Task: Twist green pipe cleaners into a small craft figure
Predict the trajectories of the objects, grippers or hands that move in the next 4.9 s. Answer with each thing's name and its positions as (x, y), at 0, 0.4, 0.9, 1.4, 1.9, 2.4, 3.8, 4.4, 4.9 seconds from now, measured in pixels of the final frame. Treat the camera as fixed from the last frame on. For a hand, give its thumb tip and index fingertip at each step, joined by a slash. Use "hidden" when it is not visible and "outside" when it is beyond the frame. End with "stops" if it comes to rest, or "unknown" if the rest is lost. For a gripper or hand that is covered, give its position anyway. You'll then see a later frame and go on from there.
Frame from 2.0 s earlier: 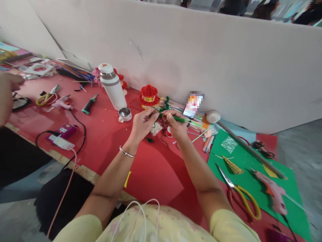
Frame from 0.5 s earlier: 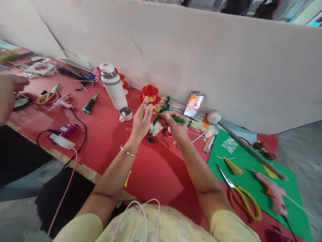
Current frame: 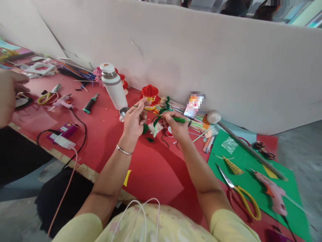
left hand: (144, 101)/(148, 100) (145, 102)/(149, 95) (143, 101)/(149, 112) (160, 110)/(158, 107) (160, 114)/(157, 110) (163, 115)/(158, 107) (160, 119)/(158, 109) stops
right hand: (165, 116)/(162, 117) (162, 116)/(161, 118) (164, 115)/(162, 117) (166, 114)/(164, 115) (164, 116)/(162, 117) (163, 120)/(163, 117) (172, 119)/(168, 119) (168, 118)/(167, 118) (171, 117)/(169, 120)

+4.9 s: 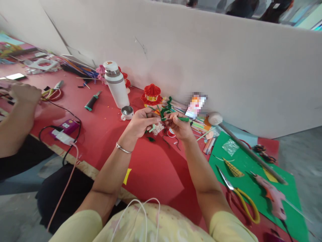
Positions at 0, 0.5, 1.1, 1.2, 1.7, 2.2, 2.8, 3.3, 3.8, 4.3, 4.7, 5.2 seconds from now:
left hand: (162, 119)/(160, 111) (162, 121)/(161, 113) (163, 120)/(162, 111) (163, 120)/(161, 112) (164, 119)/(160, 107) (165, 124)/(163, 112) (165, 123)/(164, 114) (163, 122)/(161, 116) (163, 121)/(161, 115) (163, 121)/(159, 118) (162, 121)/(160, 113) (162, 123)/(162, 115)

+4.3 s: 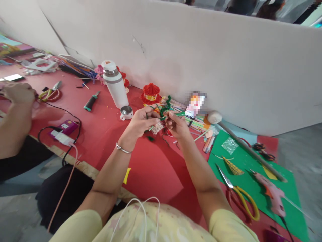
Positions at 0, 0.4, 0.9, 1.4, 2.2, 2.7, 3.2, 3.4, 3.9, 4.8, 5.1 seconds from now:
left hand: (162, 120)/(158, 117) (161, 120)/(159, 113) (161, 123)/(161, 114) (161, 116)/(156, 113) (160, 121)/(161, 111) (167, 114)/(163, 105) (168, 116)/(163, 107) (166, 116)/(161, 111) (167, 117)/(163, 109) (160, 117)/(160, 107) (162, 113)/(161, 105)
right hand: (169, 112)/(167, 114) (169, 112)/(167, 114) (169, 116)/(168, 117) (164, 120)/(161, 116) (171, 117)/(168, 118) (170, 114)/(168, 112) (171, 114)/(168, 113) (169, 114)/(166, 113) (165, 120)/(165, 116) (168, 118)/(166, 117) (169, 119)/(168, 116)

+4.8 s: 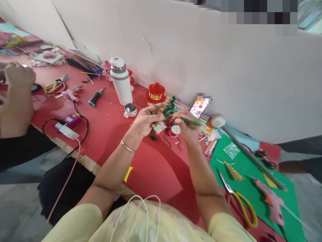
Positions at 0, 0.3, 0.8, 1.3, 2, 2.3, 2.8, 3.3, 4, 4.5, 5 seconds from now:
left hand: (166, 117)/(166, 106) (168, 113)/(167, 105) (169, 113)/(165, 107) (166, 115)/(165, 104) (168, 113)/(165, 104) (169, 114)/(166, 105) (168, 113)/(165, 105) (170, 114)/(167, 109) (170, 115)/(169, 106) (170, 116)/(165, 114) (171, 116)/(170, 108)
right hand: (174, 119)/(172, 117) (175, 120)/(174, 116) (169, 123)/(169, 118) (168, 125)/(168, 119) (169, 124)/(169, 120) (167, 123)/(167, 120) (168, 123)/(168, 120) (170, 121)/(168, 118) (171, 123)/(171, 119) (169, 119)/(168, 117) (175, 122)/(172, 119)

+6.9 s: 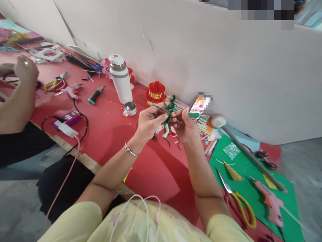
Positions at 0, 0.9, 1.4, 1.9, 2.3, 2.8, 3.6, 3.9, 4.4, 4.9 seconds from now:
green pipe cleaner craft figure with leaf: (173, 115) (176, 111) (169, 112) (169, 111) (168, 112) (169, 110) (167, 111) stops
left hand: (171, 116)/(166, 110) (166, 111)/(162, 105) (166, 112)/(163, 104) (167, 110)/(163, 100) (166, 110)/(163, 102) (165, 108)/(161, 99) (165, 113)/(164, 107) (165, 110)/(164, 104) (166, 112)/(165, 101) (164, 111)/(164, 99)
right hand: (183, 107)/(174, 115) (190, 113)/(196, 105) (167, 117)/(165, 113) (169, 115)/(167, 113) (168, 116)/(167, 114) (173, 112)/(170, 109) (169, 119)/(167, 111) (171, 118)/(168, 111) (172, 121)/(168, 113) (174, 121)/(171, 113)

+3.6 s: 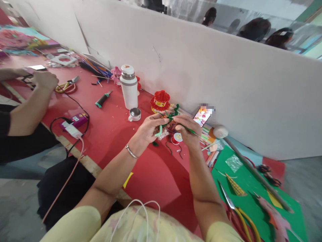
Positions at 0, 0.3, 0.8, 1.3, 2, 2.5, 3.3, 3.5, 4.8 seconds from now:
green pipe cleaner craft figure with leaf: (173, 120) (173, 120) (173, 119) (172, 119) (171, 120) (170, 121) (171, 123) (169, 122) (165, 121)
left hand: (171, 122)/(169, 115) (172, 118)/(170, 113) (172, 121)/(171, 110) (170, 120)/(170, 108) (169, 121)/(168, 112) (167, 121)/(168, 113) (169, 123)/(169, 113) (167, 123)/(168, 113) (162, 120)/(165, 114)
right hand: (174, 127)/(173, 120) (176, 127)/(174, 120) (177, 129)/(174, 121) (180, 130)/(177, 122) (177, 134)/(174, 125) (176, 134)/(172, 127) (177, 134)/(173, 128) (175, 133)/(171, 128) (170, 136)/(165, 130)

